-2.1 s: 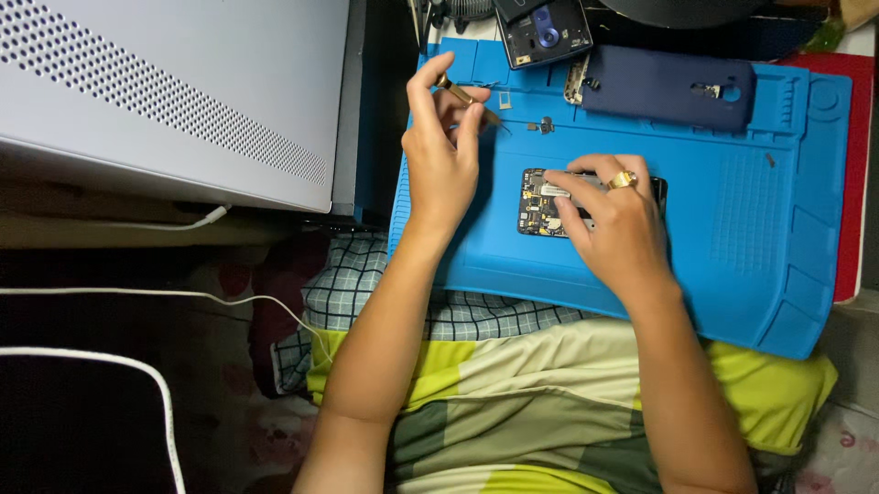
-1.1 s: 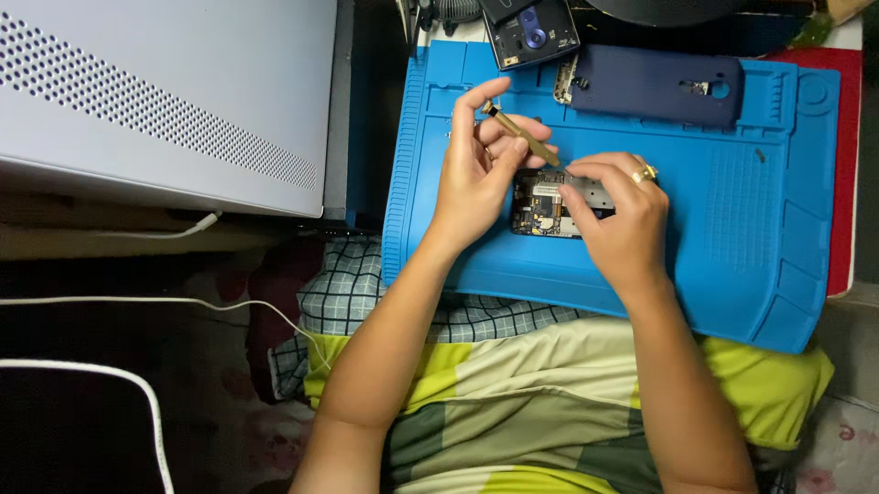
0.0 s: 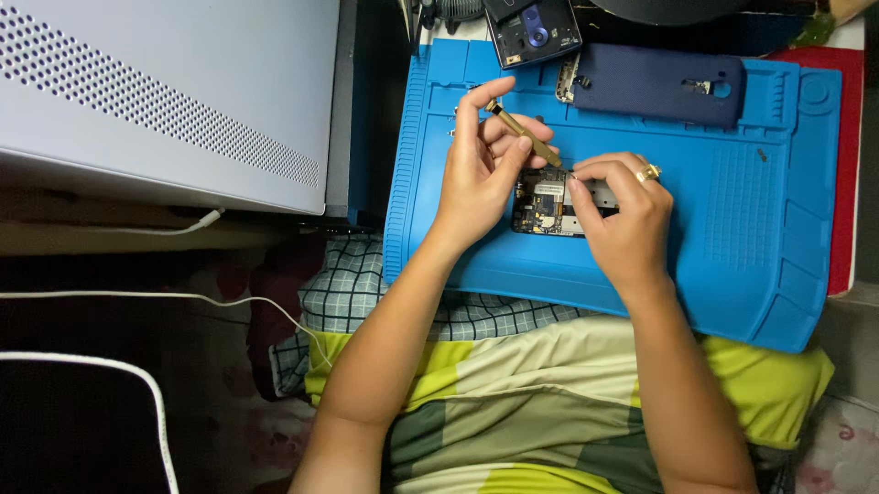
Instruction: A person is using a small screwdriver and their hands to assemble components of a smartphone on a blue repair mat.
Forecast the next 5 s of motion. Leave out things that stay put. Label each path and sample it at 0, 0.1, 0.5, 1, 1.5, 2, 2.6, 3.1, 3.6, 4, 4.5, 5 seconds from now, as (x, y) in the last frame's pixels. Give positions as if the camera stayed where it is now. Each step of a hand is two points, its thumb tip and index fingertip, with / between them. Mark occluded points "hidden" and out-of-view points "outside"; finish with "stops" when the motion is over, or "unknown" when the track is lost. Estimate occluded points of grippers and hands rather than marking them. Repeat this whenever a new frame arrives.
small brass screwdriver: (526, 136) (526, 135) (526, 133) (505, 125) (501, 127) (517, 138) (521, 143) (533, 152) (544, 158) (538, 158) (546, 156) hidden
opened smartphone with exposed circuit board: (586, 206) (586, 205) (586, 204) (587, 196) (591, 179) stops
left hand: (529, 137)/(513, 88) (529, 137)/(513, 88) (529, 136)/(512, 84) (509, 127)/(484, 71) (516, 135)/(486, 87) (525, 149)/(512, 106) (529, 157)/(524, 113) (538, 167)/(540, 129) (535, 165)/(558, 140) (539, 159)/(550, 138) (544, 158)/(556, 140) (550, 159)/(563, 144)
right hand: (575, 174)/(577, 180) (575, 174)/(577, 181) (561, 191)/(575, 172) (550, 226)/(567, 173) (555, 205)/(574, 170) stops

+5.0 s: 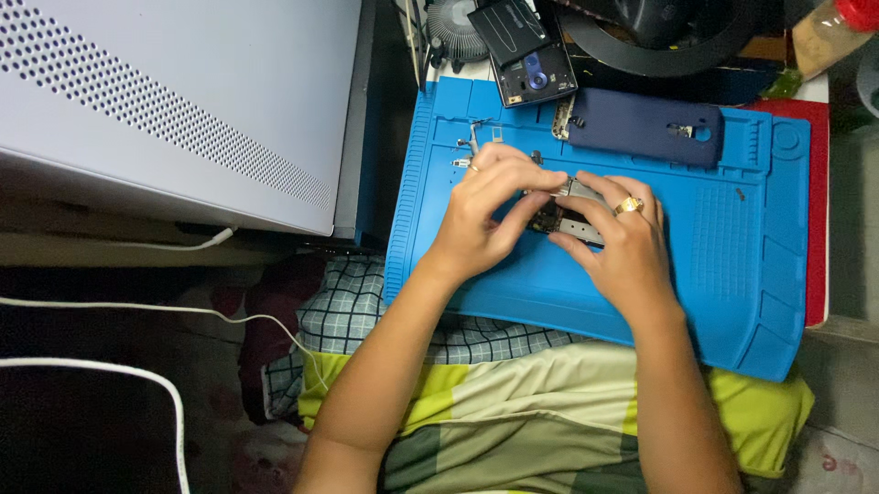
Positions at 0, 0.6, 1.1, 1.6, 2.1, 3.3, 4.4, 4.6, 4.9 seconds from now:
small brass screwdriver: hidden hidden hidden hidden hidden (465, 142) (539, 182) stops
left hand: (552, 191)/(564, 178) (550, 192)/(560, 179) (558, 197)/(563, 180) (553, 193)/(564, 182) (551, 192)/(563, 178) (465, 136)/(457, 119) (524, 169)/(517, 149) stops
right hand: (552, 231)/(563, 204) (552, 231)/(564, 203) (552, 231)/(564, 204) (551, 231)/(565, 204) (552, 232)/(564, 204) (552, 236)/(562, 204) (568, 213)/(580, 215) stops

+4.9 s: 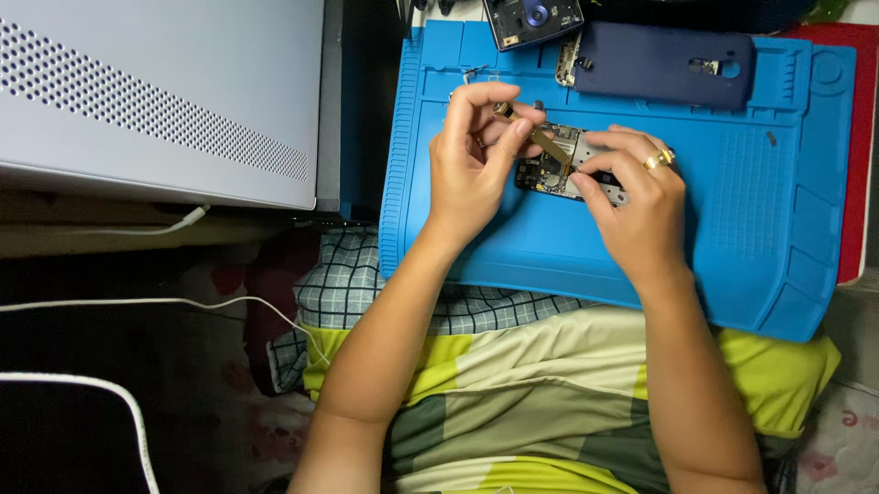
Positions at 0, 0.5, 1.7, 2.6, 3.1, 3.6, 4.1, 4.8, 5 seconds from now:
small brass screwdriver: (538, 139) (531, 134) (503, 142) (512, 140) (517, 140) hidden hidden hidden hidden
left hand: (523, 125)/(514, 100) (513, 117)/(500, 88) (507, 124)/(490, 99) (511, 125)/(495, 102) (521, 126)/(507, 105) (538, 129)/(546, 111) (538, 123)/(550, 105) (546, 127)/(556, 109) (549, 129)/(557, 111)
right hand: (575, 170)/(587, 174) (549, 189)/(579, 146) (551, 191)/(574, 146) (551, 191)/(574, 151) stops

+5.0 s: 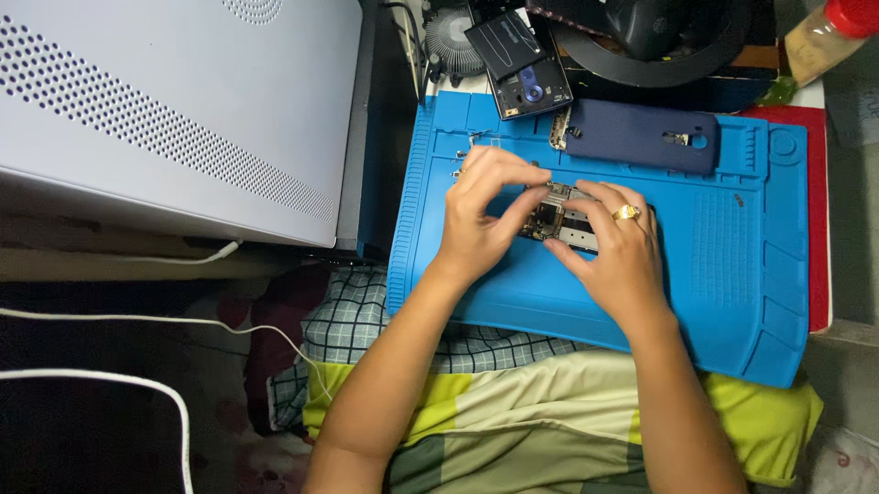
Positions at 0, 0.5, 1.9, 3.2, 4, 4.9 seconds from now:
left hand: (545, 186)/(552, 172) (541, 186)/(552, 175) (546, 198)/(558, 160) (541, 193)/(560, 163) (539, 194)/(558, 158) (488, 158)/(464, 119)

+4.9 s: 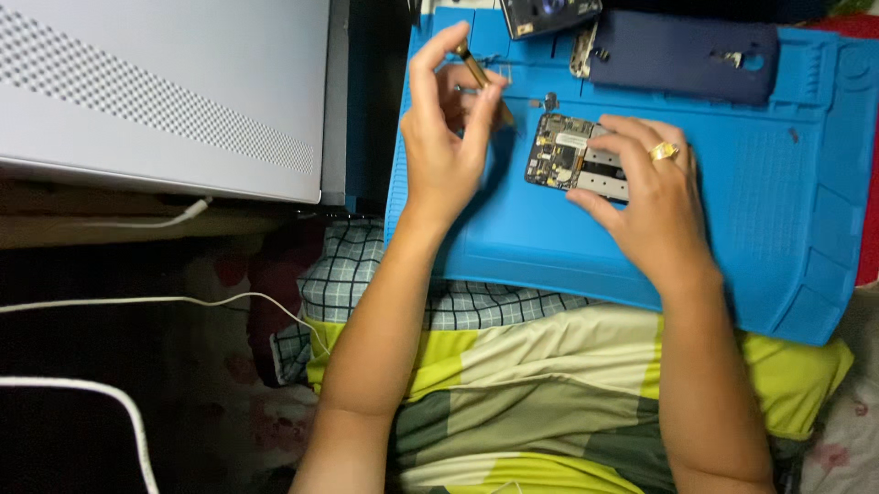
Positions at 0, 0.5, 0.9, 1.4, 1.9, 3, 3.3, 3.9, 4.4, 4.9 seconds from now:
small brass screwdriver: (486, 85) (520, 103) (524, 102) (527, 104) (530, 107) (548, 113) (526, 102) (478, 78) (427, 67) (428, 75)
left hand: (494, 88)/(464, 36) (525, 108)/(509, 54) (528, 113)/(521, 60) (551, 127)/(577, 100) (535, 121)/(534, 65) (547, 130)/(562, 78) (551, 140)/(572, 97) (487, 90)/(458, 38) (434, 69)/(413, 40) (436, 75)/(426, 45)

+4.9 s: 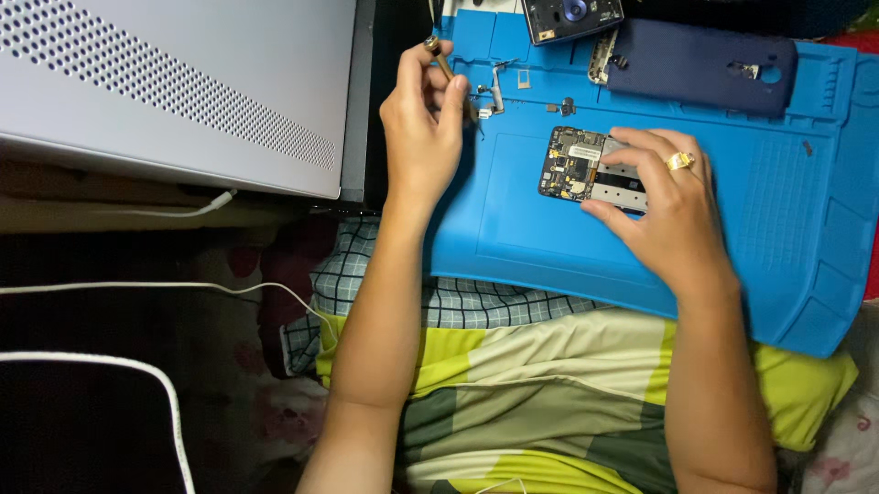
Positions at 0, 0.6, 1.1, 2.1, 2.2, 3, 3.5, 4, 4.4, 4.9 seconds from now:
small brass screwdriver: (450, 77) (536, 112) (564, 132) (568, 132) (568, 132) (579, 139) (581, 143) (602, 158) (604, 155) (596, 150)
left hand: (458, 78)/(450, 48) (532, 108)/(529, 75) (561, 126)/(558, 95) (569, 129)/(565, 100) (569, 129)/(565, 100) (583, 156)/(580, 104) (585, 158)/(587, 108) (606, 167)/(630, 133) (599, 162)/(630, 130) (601, 162)/(615, 128)
right hand: (583, 206)/(606, 162) (574, 184)/(598, 160) (589, 175)/(602, 178) (588, 177)/(608, 183) (587, 177)/(609, 183) (569, 198)/(601, 149) (573, 198)/(602, 149) (573, 191)/(599, 152) (574, 190)/(599, 160) (569, 192)/(593, 148)

